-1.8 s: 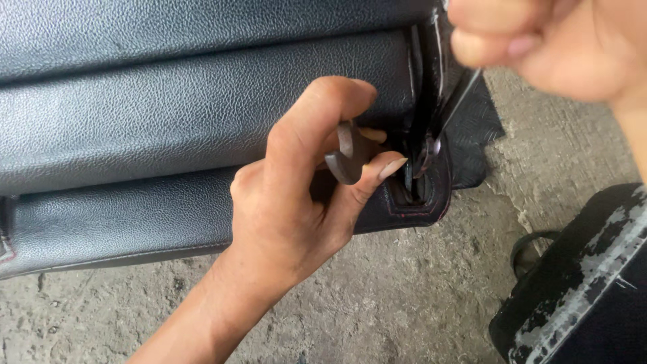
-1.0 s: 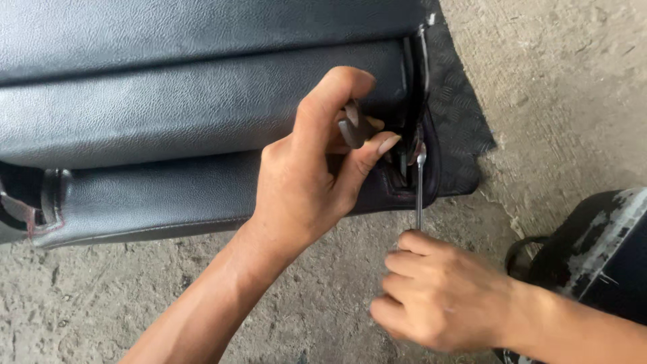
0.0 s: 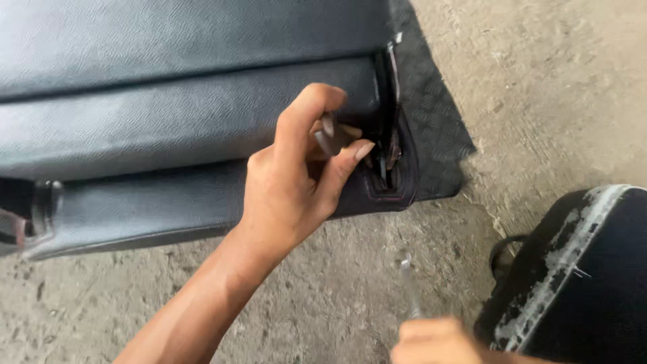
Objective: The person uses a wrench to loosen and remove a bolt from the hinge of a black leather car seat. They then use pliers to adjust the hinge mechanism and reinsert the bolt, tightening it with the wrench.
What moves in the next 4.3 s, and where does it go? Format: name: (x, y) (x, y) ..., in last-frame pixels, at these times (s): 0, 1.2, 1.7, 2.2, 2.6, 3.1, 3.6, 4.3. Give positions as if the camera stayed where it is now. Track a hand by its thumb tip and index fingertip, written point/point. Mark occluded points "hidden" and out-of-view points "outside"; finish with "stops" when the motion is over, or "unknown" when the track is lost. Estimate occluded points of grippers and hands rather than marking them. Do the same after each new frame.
silver combination wrench: (405, 245) (430, 96) (438, 165) (407, 245) (451, 119) (434, 116) (439, 148) (447, 200)

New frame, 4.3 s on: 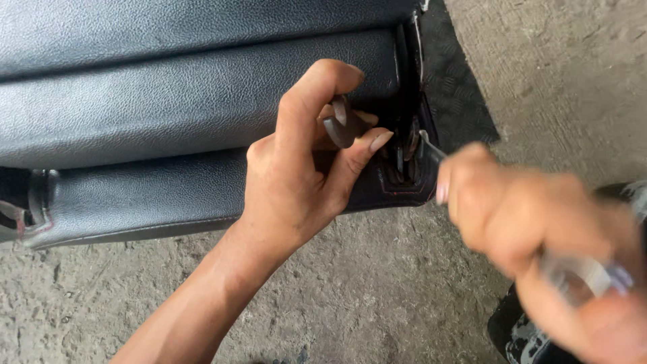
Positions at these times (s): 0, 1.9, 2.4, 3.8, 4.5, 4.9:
silver combination wrench: (475, 192) (442, 72) (438, 87) (411, 259) (466, 96) (442, 92)
right hand: (553, 263)/(514, 264) outside/(502, 9) (501, 54)/(464, 112) (373, 326)/(401, 328) outside/(596, 39) outside/(541, 30)

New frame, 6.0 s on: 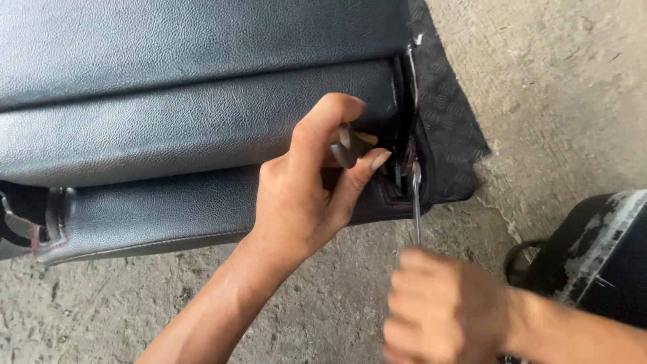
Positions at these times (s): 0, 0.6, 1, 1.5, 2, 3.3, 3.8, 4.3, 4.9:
silver combination wrench: (418, 243) (488, 121) (452, 134) (446, 118) (438, 113) (415, 261) (502, 139) (458, 134) (432, 232)
right hand: (409, 343)/(435, 334) (616, 63)/(624, 98) (513, 118)/(565, 100) outside/(539, 73) outside/(529, 40) (377, 362)/(410, 356) (545, 175)/(620, 163) (520, 96)/(549, 105) (409, 333)/(439, 297)

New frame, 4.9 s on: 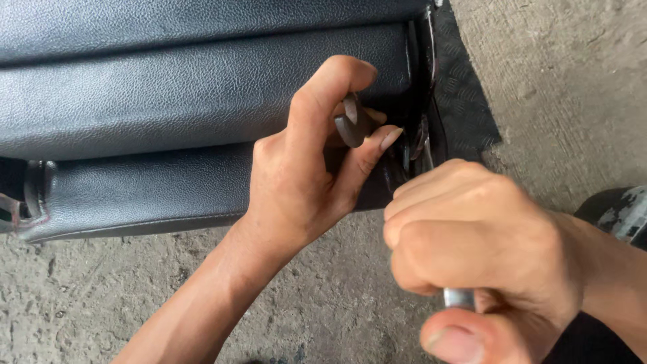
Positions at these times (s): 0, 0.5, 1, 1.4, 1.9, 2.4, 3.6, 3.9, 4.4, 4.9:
silver combination wrench: (445, 222) (412, 218) (496, 190) (496, 113) (483, 120) (467, 209) (502, 130) (485, 146) (421, 229) (491, 128)
dark open-end wrench: (362, 124) (361, 123) (360, 119) (359, 118) (361, 103) (370, 89) (370, 81) (374, 93) (371, 82) (370, 81)
left hand: (391, 131)/(348, 74) (389, 133)/(355, 67) (387, 129)/(349, 73) (387, 129)/(345, 58) (390, 122)/(331, 43) (398, 115)/(359, 27) (399, 98)/(376, 30) (405, 108)/(388, 55) (403, 91)/(385, 33) (406, 89)/(379, 35)
right hand: (416, 334)/(449, 294) (358, 286)/(401, 294) (487, 330)/(533, 342) (637, 39)/(579, 120) (553, 47)/(531, 118) (477, 320)/(510, 292) (576, 112)/(576, 155) (571, 120)/(498, 180) (391, 342)/(424, 325) (567, 164)/(625, 149)

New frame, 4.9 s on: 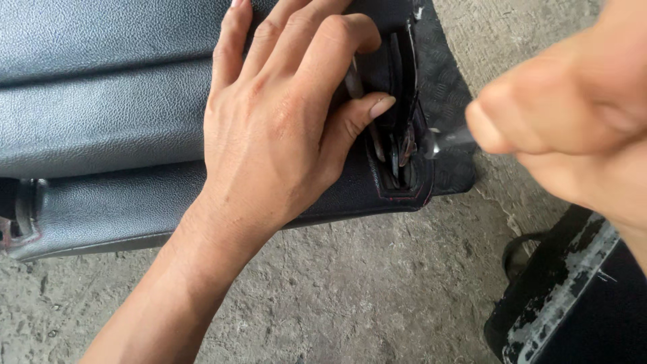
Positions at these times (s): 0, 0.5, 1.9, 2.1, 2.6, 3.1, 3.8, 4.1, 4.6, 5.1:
silver combination wrench: (477, 132) (457, 139) (422, 226) (418, 229) (498, 266) (454, 76) (422, 84) (437, 98) (476, 208) (370, 218)
dark open-end wrench: (357, 91) (363, 94) (359, 94) (362, 94) (362, 93) (353, 91) (350, 95) (351, 94) (344, 94) (314, 104)
left hand: (392, 98)/(363, 47) (387, 107)/(361, 56) (393, 99)/(365, 47) (388, 108)/(361, 50) (394, 107)/(367, 50) (373, 94)/(342, 21) (352, 93)/(329, 18) (360, 93)/(320, 18) (350, 89)/(318, 18) (342, 95)/(325, 25)
right hand: (551, 165)/(604, 149) (505, 202)/(583, 132) (391, 320)/(437, 323) (384, 311)/(416, 313) (519, 356)/(524, 337) outside/(542, 65) outside/(453, 31) outside/(469, 82) (463, 235)/(411, 184) (339, 337)/(350, 295)

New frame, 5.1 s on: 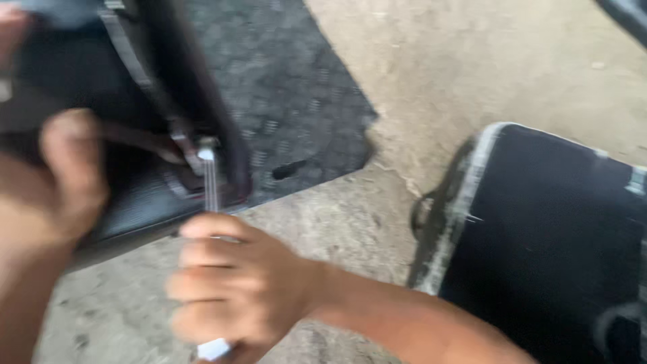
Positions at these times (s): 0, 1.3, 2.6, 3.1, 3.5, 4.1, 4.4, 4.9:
silver combination wrench: (212, 227) (146, 198) (125, 50) (191, 69) (222, 247) (220, 69) (182, 68) (246, 50)
dark open-end wrench: (81, 125) (113, 108) (115, 103) (105, 101) (102, 100) (104, 98) (108, 99) (93, 105)
left hand: (124, 109)/(51, 40) (132, 96)/(27, 21) (136, 94)/(41, 21) (130, 97)/(37, 23) (128, 94)/(25, 18) (131, 95)/(30, 19) (136, 93)/(34, 19) (120, 91)/(4, 11)
right hand: (179, 362)/(200, 312) (95, 257)/(221, 229) outside/(181, 45) outside/(250, 91) outside/(248, 334) outside/(298, 73) outside/(267, 71) outside

